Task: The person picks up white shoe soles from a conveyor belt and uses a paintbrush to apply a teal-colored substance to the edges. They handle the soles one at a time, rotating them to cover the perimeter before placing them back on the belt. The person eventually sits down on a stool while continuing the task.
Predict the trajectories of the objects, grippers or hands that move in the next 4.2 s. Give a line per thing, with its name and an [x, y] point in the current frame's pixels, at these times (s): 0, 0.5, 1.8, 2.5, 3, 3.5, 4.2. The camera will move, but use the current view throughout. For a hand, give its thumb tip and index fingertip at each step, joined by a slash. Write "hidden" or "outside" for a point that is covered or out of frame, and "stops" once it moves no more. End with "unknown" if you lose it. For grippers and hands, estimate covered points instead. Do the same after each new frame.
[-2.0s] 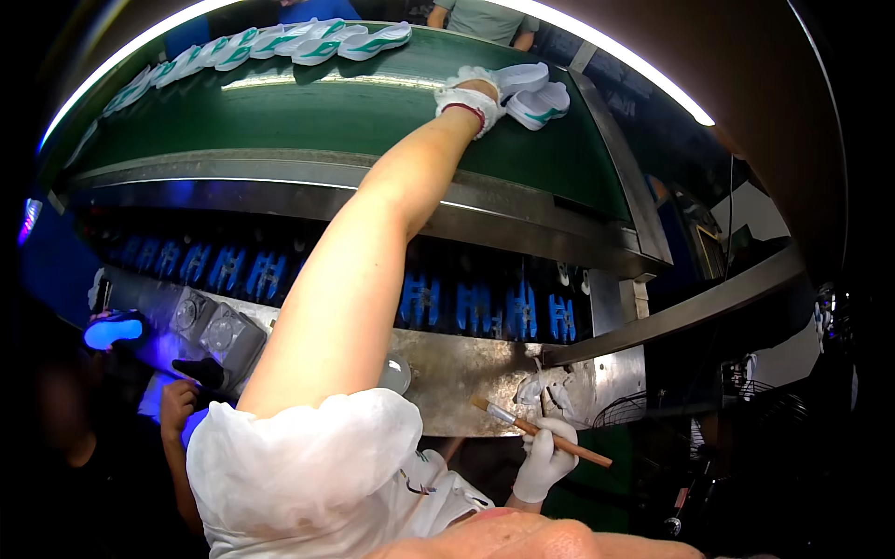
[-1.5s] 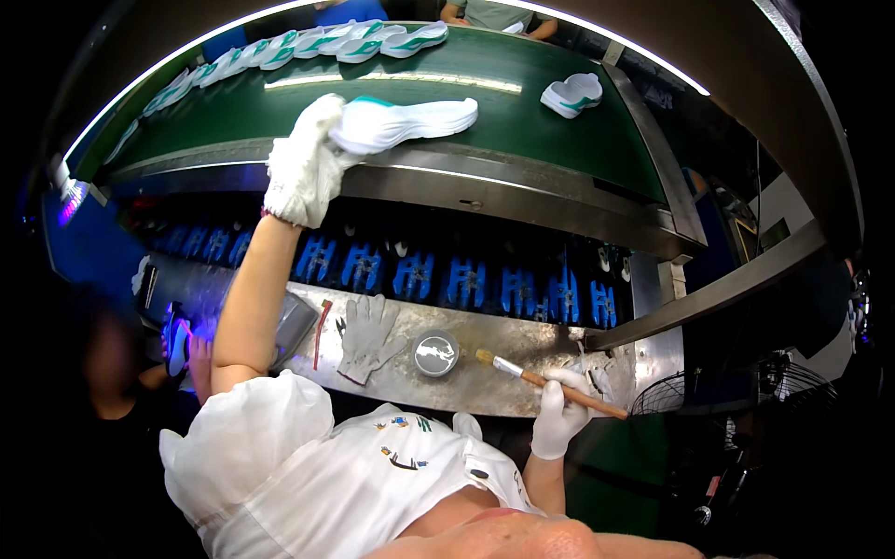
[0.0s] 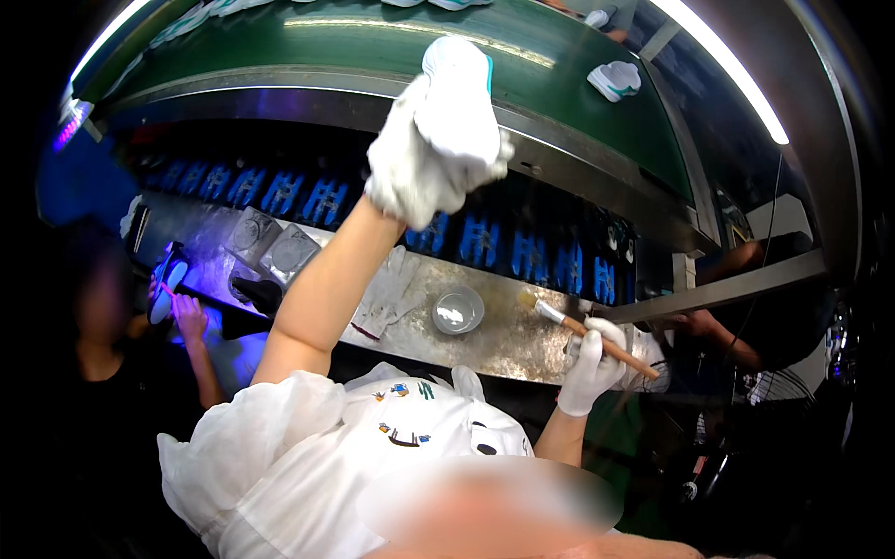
wooden paintbrush: [593, 337] [611, 303] [594, 311] [613, 338] [593, 344] [491, 323] [493, 333]
white and teal shoe sole: [459, 101] [508, 258] [482, 261] [497, 3] stops
white and teal shoe sole: [614, 80] [614, 80] [614, 80] [614, 80] [557, 69] [511, 83] [407, 129]
left hand: [423, 84]/[481, 98] [484, 313]/[487, 264] [431, 262]/[479, 278] [545, 35]/[535, 44] [550, 93]/[529, 73] [364, 125]/[364, 109] [383, 155]/[445, 144]
right hand: [593, 332]/[590, 323] [621, 302]/[623, 284] [582, 299]/[588, 291] [617, 338]/[617, 329] [596, 341]/[594, 333] [484, 323]/[486, 316] [482, 328]/[486, 320]

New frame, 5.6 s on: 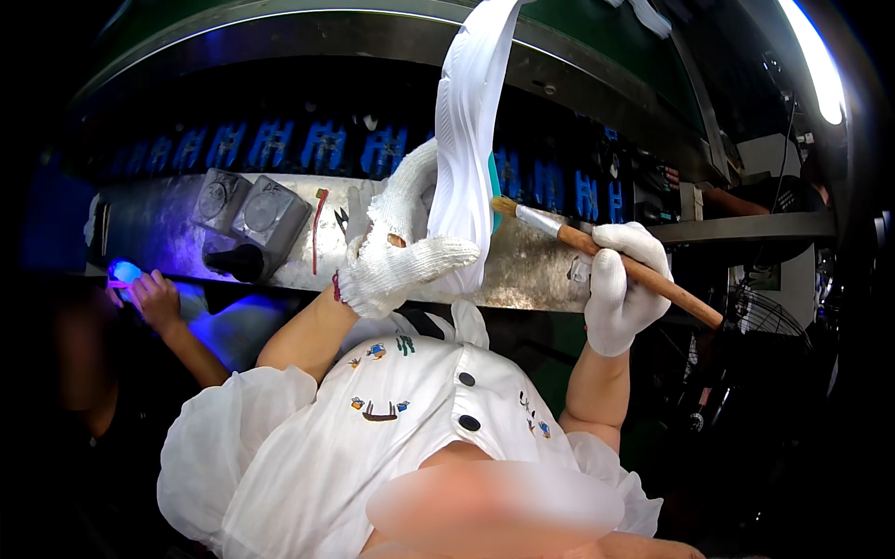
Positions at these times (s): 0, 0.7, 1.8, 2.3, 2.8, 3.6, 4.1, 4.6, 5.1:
wooden paintbrush: [604, 256] [596, 249] [614, 272] [619, 295] [618, 302] [586, 281] [588, 279] [647, 243] [664, 225]
white and teal shoe sole: [470, 147] [468, 147] outside outside stops
white and teal shoe sole: hidden hidden outside outside outside outside outside [523, 180] [523, 209]
left hand: [473, 259]/[447, 152] [472, 236]/[453, 148] outside outside [603, 10]/outside [541, 16]/outside outside [502, 219]/[514, 187] [500, 272]/[498, 211]
right hand: [595, 247]/[601, 232] [577, 230]/[577, 216] [616, 277]/[617, 260] [618, 295]/[620, 287] [610, 295]/[614, 289] [580, 280]/[580, 270] [590, 277]/[589, 265] [657, 246]/[653, 226] [666, 217]/[663, 201]

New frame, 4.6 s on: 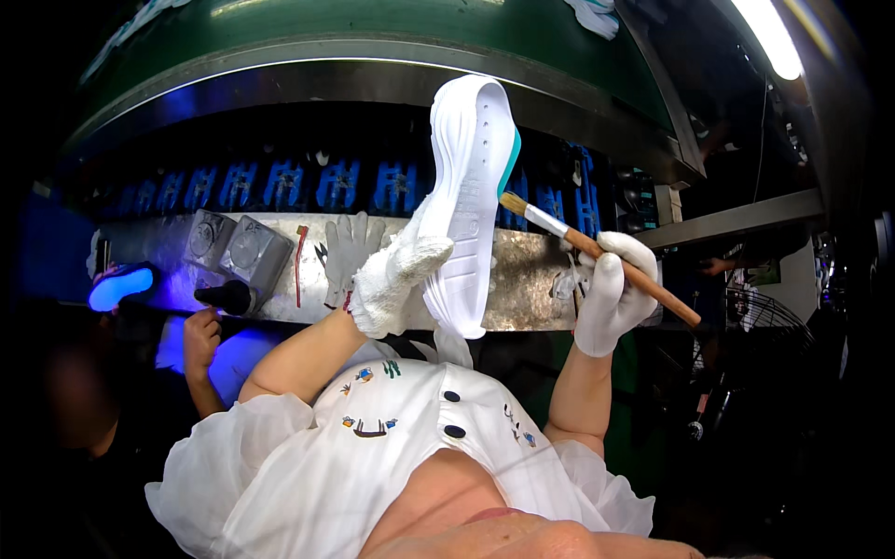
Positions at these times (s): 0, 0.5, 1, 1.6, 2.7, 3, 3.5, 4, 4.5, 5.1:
wooden paintbrush: [598, 253] [613, 231] [626, 204] [586, 265] [597, 316] [576, 293] [556, 297] [531, 290] [531, 293] [519, 283]
white and teal shoe sole: [468, 204] [469, 234] [461, 240] [414, 211] outside stops
white and teal shoe sole: [597, 21] [597, 21] [597, 21] [597, 21] [555, 10] [482, 22] stops
white and teal shoe sole: outside outside outside outside outside outside outside outside [302, 3] [298, 5]
left hand: [444, 245]/[465, 212] [442, 297]/[452, 237] [424, 290]/[454, 244] [344, 210]/[430, 204] [556, 30]/[547, 10] [525, 35]/outside outside outside outside [252, 26]/outside
right hand: [609, 255]/[605, 234] [614, 222]/[609, 206] [630, 195]/[629, 182] [598, 267]/[597, 247] [598, 314]/[596, 308] [574, 291]/[573, 284] [557, 293]/[554, 285] [534, 287]/[530, 279] [532, 290]/[528, 282] [523, 278]/[519, 273]

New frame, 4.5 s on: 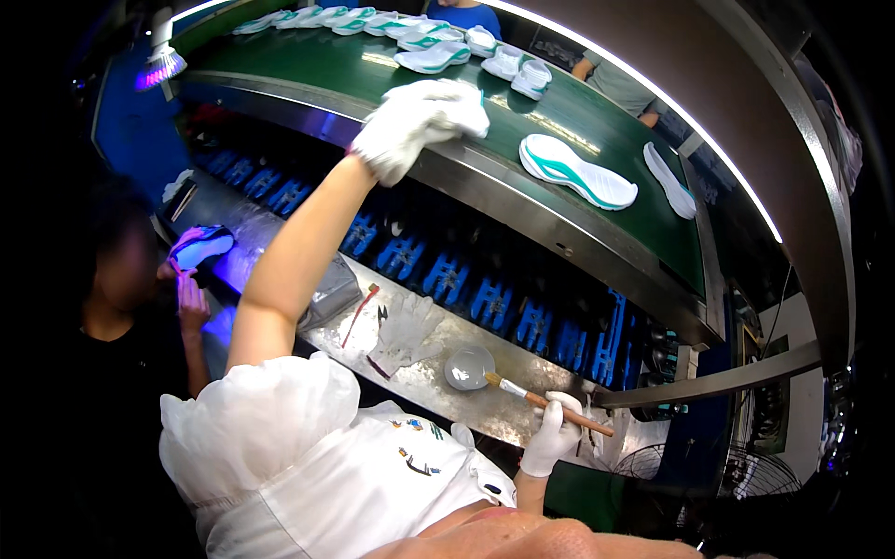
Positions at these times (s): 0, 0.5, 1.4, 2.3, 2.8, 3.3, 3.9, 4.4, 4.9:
wooden paintbrush: [548, 404] [541, 393] [579, 335] [601, 298] [586, 339] [602, 370] [599, 378] [607, 393] [624, 388]
white and teal shoe sole: [578, 172] [578, 172] [578, 172] [578, 172] [578, 172] [578, 172] [543, 177] [540, 167] [525, 264]
white and teal shoe sole: [459, 109] [447, 104] [474, 299] [468, 304] [447, 271] hidden hidden hidden hidden
left hand: [444, 92]/[465, 93] [409, 101]/[459, 91] [452, 337]/[468, 320] [438, 323]/[470, 330] [407, 258]/[465, 277] [491, 104]/[492, 104] [529, 211]/[525, 174] [515, 136]/[564, 160] [522, 297]/[515, 258]
right hand: [550, 402]/[548, 395] [546, 389]/[544, 384] [585, 331]/[587, 317] [602, 287]/[602, 281] [595, 339]/[597, 324] [607, 369]/[608, 358] [601, 375]/[603, 366] [618, 391]/[616, 382] [636, 388]/[635, 374]

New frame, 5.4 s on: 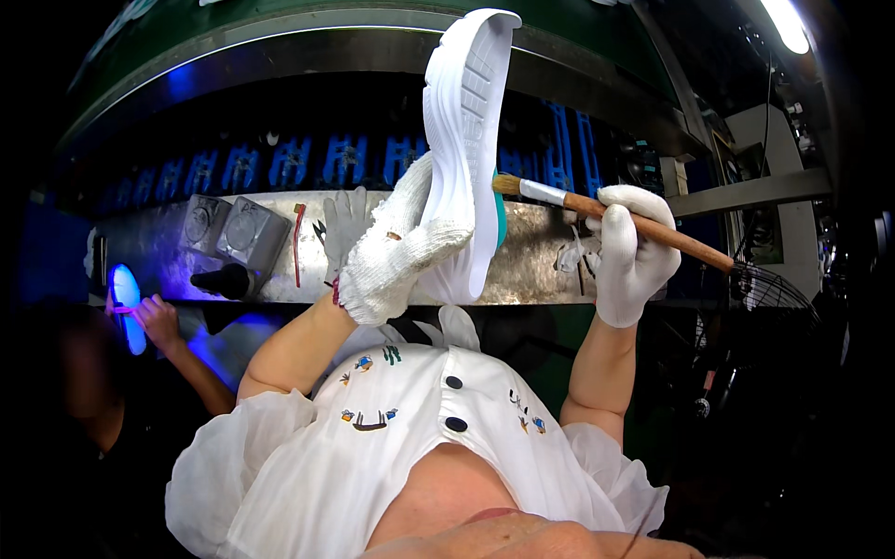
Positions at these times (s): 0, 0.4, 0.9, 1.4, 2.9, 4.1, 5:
wooden paintbrush: [615, 215] [610, 214] [593, 257] [618, 249] [592, 280] [484, 276] [532, 233]
white and teal shoe sole: [467, 154] [450, 154] [421, 138] [330, 86] hidden hidden hidden
white and teal shoe sole: outside outside outside outside outside [375, 7] [378, 169]
left hand: [468, 225]/[454, 158] [451, 204]/[439, 155] [408, 157]/[415, 129] [271, 94]/[397, 72] outside outside [404, 254]/[393, 172]
right hand: [608, 203]/[608, 189] [597, 197]/[602, 184] [560, 235]/[572, 229] [630, 249]/[628, 229] [588, 279]/[588, 272] [468, 264]/[473, 254] [529, 224]/[533, 207]

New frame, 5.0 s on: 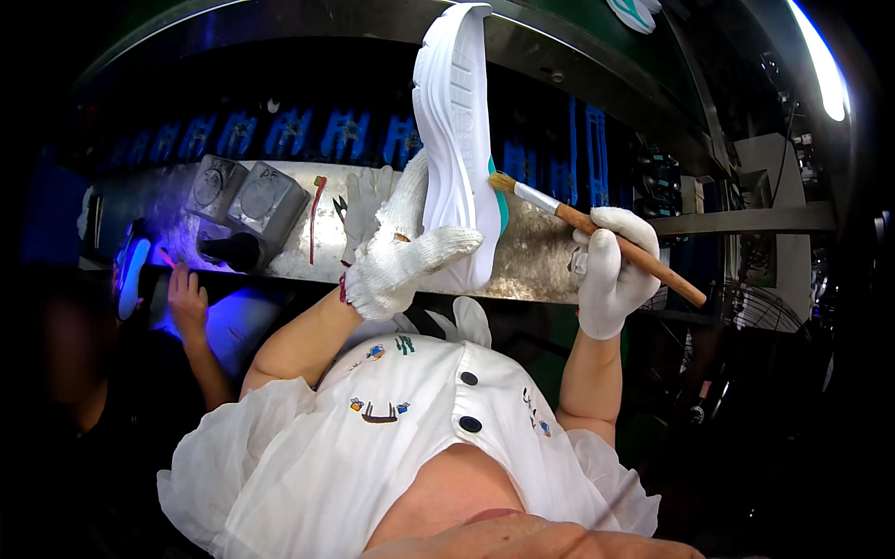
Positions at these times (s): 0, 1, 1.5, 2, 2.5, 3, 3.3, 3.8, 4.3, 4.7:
wooden paintbrush: [597, 233] [582, 265] [634, 258] [589, 162] [647, 223] [632, 246] [622, 242] [616, 250] [606, 248] [612, 252]
white and teal shoe sole: [459, 147] [400, 125] [399, 92] [500, 147] outside stops
white and teal shoe sole: [631, 14] [631, 14] [631, 14] [631, 14] [631, 14] outside outside outside outside outside
left hand: [477, 238]/[455, 153] [387, 164]/[396, 120] [315, 100]/[428, 136] [434, 125]/[509, 131] outside [615, 26]/outside outside outside outside outside
right hand: [595, 224]/[602, 210] [569, 254]/[579, 240] [655, 267]/[655, 242] [544, 186]/[585, 150] [621, 232]/[645, 214] [614, 249]/[628, 233] [607, 246]/[619, 230] [601, 254]/[614, 239] [592, 251]/[604, 237] [599, 258]/[609, 242]

